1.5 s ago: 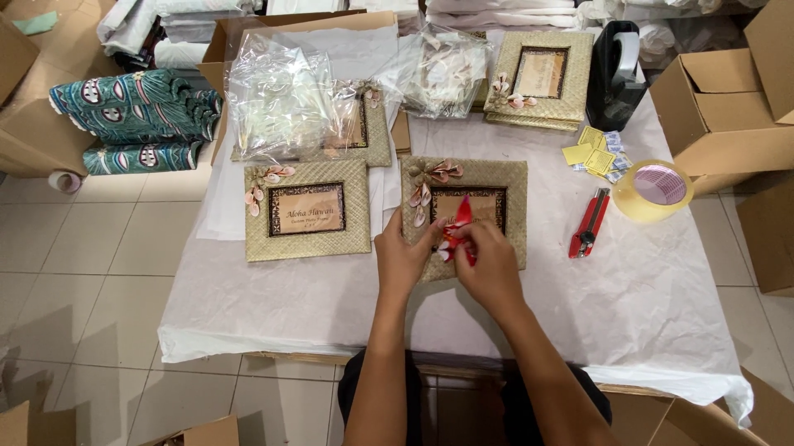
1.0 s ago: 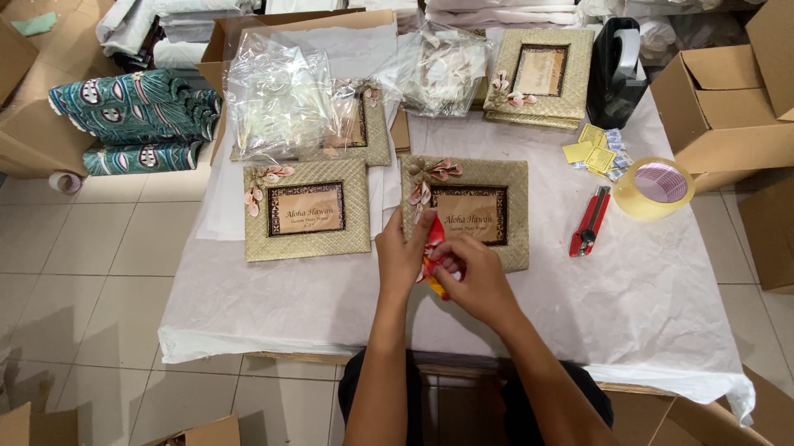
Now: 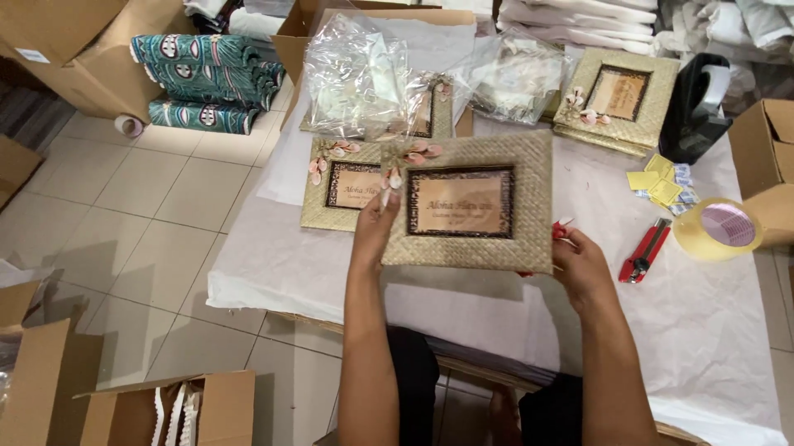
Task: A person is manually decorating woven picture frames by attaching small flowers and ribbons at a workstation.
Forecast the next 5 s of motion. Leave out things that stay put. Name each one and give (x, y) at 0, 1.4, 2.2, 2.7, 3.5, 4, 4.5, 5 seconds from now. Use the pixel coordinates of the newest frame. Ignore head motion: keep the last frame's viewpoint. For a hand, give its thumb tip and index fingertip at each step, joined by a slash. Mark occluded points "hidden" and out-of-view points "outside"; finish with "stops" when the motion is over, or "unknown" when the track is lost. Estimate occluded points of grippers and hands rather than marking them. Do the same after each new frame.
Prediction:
woven picture frame with shell flowers: (463, 202) (370, 217) (359, 228) stops
woven picture frame with shell flowers: (617, 94) (617, 94) (617, 94) (538, 107) (565, 110) (550, 204) (533, 203) (541, 208)
red floral fabric scrap: (557, 235) (421, 272) (510, 200) (550, 197) (616, 197) (679, 198) (607, 180) (606, 188)
left hand: (399, 187)/(402, 196) (294, 207)/(297, 211) (480, 209)/(486, 209) (541, 131)/(528, 149) (535, 145)/(524, 147) (507, 207)/(490, 213) (494, 173)/(476, 170) (482, 156)/(480, 170)
right hand: (546, 246)/(549, 235) (419, 286)/(423, 269) (524, 212)/(513, 220) (549, 199)/(541, 200) (618, 195)/(622, 190) (681, 204)/(684, 205) (611, 188)/(601, 177) (608, 191)/(608, 179)

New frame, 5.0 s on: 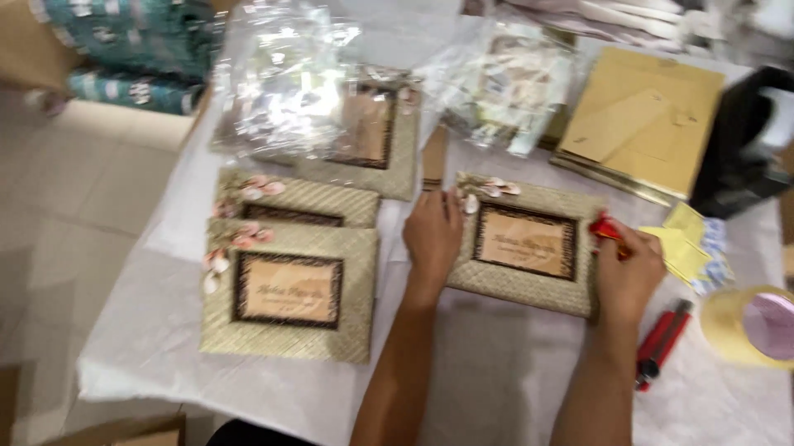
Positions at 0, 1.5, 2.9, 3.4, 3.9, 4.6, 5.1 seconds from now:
woven picture frame with shell flowers: (525, 242) (584, 218) (605, 229) (614, 229) (621, 231) (627, 231) (629, 232)
red floral fabric scrap: (608, 232) (602, 223) (618, 216) (601, 235) (593, 262) (603, 225) (598, 251)
left hand: (451, 192)/(449, 207) (515, 232)/(458, 181) (500, 231)/(462, 178) stops
right hand: (610, 237)/(611, 220) (603, 234)/(605, 216) (622, 225)/(630, 206) (600, 249)/(596, 235) (604, 279)/(594, 266) (603, 238)/(599, 224) (605, 269)/(596, 254)

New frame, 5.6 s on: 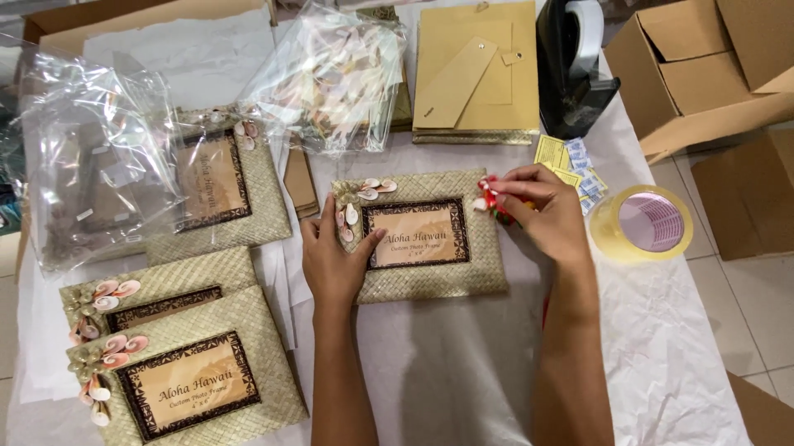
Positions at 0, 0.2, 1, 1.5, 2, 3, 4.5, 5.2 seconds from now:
woven picture frame with shell flowers: (416, 234) (416, 233) (414, 235) (414, 235) (414, 234) (414, 230) (414, 231) (406, 216)
red floral fabric scrap: (489, 196) (479, 189) (486, 185) (477, 203) (486, 184) (514, 175) (464, 170) (468, 180)
left hand: (385, 231)/(331, 196) (384, 232)/(331, 197) (381, 231)/(328, 202) (381, 231)/(330, 216) (378, 228)/(328, 213) (379, 223)/(336, 214) (369, 214)/(333, 208) (347, 197)/(324, 191)
right hand: (496, 200)/(494, 183) (485, 200)/(480, 184) (495, 191)/(491, 174) (481, 215)/(474, 200) (490, 193)/(484, 178) (513, 182)/(511, 163) (478, 196)/(460, 169) (484, 192)/(463, 185)

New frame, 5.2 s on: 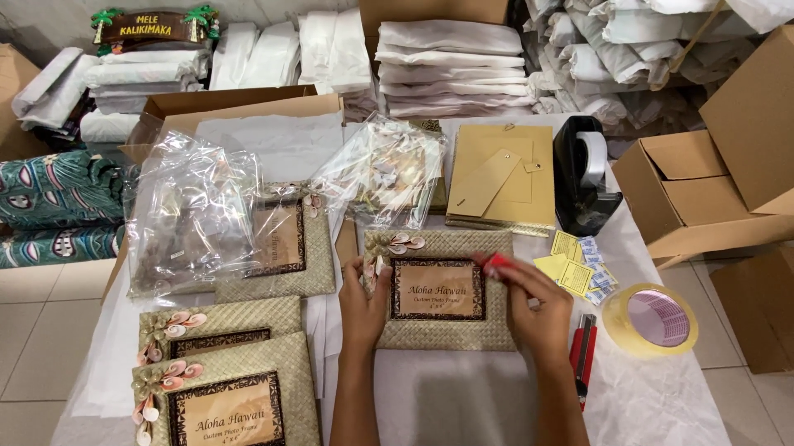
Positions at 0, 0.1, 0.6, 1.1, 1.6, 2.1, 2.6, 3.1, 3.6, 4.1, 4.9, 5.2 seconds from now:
woven picture frame with shell flowers: (438, 289) (439, 289) (439, 288) (439, 290) (437, 286) (442, 291) (455, 292) stops
red floral fabric scrap: (495, 264) (494, 252) (485, 280) (494, 244) (484, 261) (503, 243) (491, 245) (461, 248) (487, 247) (466, 250) (466, 245) (477, 242)
left hand: (391, 267)/(370, 259) (384, 267)/(369, 262) (367, 266)/(368, 265) (368, 267)/(369, 269) (367, 265)/(368, 272) (372, 266)/(379, 273) (387, 268)/(390, 276) (385, 268)/(390, 276) stops
right hand: (508, 276)/(490, 268) (509, 273)/(495, 252) (513, 306)/(478, 296) (491, 276)/(488, 247) (507, 289)/(482, 268) (493, 273)/(500, 240) (455, 279)/(471, 244) (429, 294)/(437, 253) (454, 279)/(471, 243) (440, 287)/(443, 250) (432, 288)/(443, 249) (465, 283)/(476, 247)

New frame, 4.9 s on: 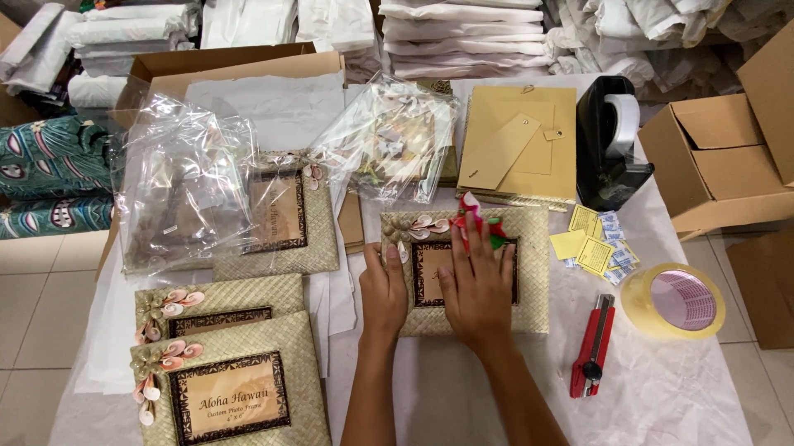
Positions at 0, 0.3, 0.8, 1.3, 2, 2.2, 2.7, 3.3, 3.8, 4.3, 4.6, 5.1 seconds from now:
red floral fabric scrap: (478, 221) (491, 218) (495, 221) (468, 227) (490, 224) (477, 223) (512, 216) (476, 223) (515, 216) (488, 222) (468, 224) (510, 216)
right hand: (440, 267)/(452, 225) (476, 262)/(489, 223) (453, 261)/(470, 221) (439, 271)/(447, 227) (448, 265)/(466, 223) (437, 270)/(452, 227) (480, 256)/(508, 217) (436, 269)/(449, 227) (488, 255)/(511, 218) (446, 265)/(461, 225) (437, 272)/(443, 232) (472, 257)/(498, 217)

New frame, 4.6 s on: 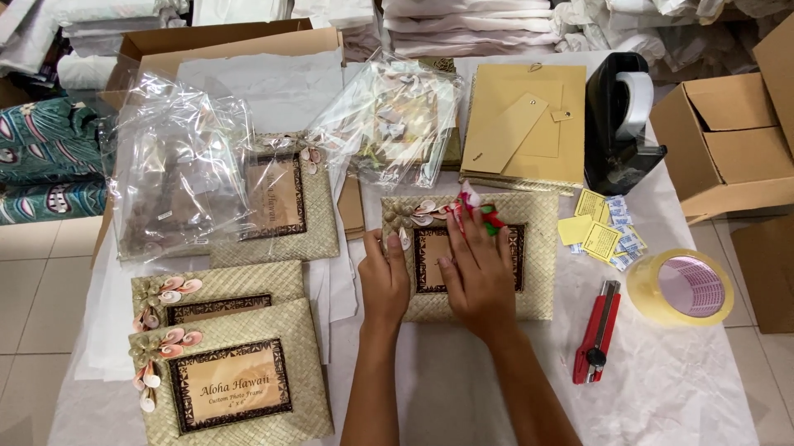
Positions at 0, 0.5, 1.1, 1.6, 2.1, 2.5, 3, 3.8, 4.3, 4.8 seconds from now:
red floral fabric scrap: (473, 208) (516, 200) (479, 207) (532, 201) (484, 203) (515, 207) (472, 211) (467, 203) (508, 200) (456, 213)
right hand: (440, 258)/(447, 216) (476, 242)/(504, 201) (437, 258)/(450, 214) (492, 236)/(526, 200) (450, 249)/(462, 209) (486, 240)/(514, 205) (447, 252)/(457, 211) (442, 249)/(450, 210) (477, 238)/(495, 200) (427, 256)/(431, 215)

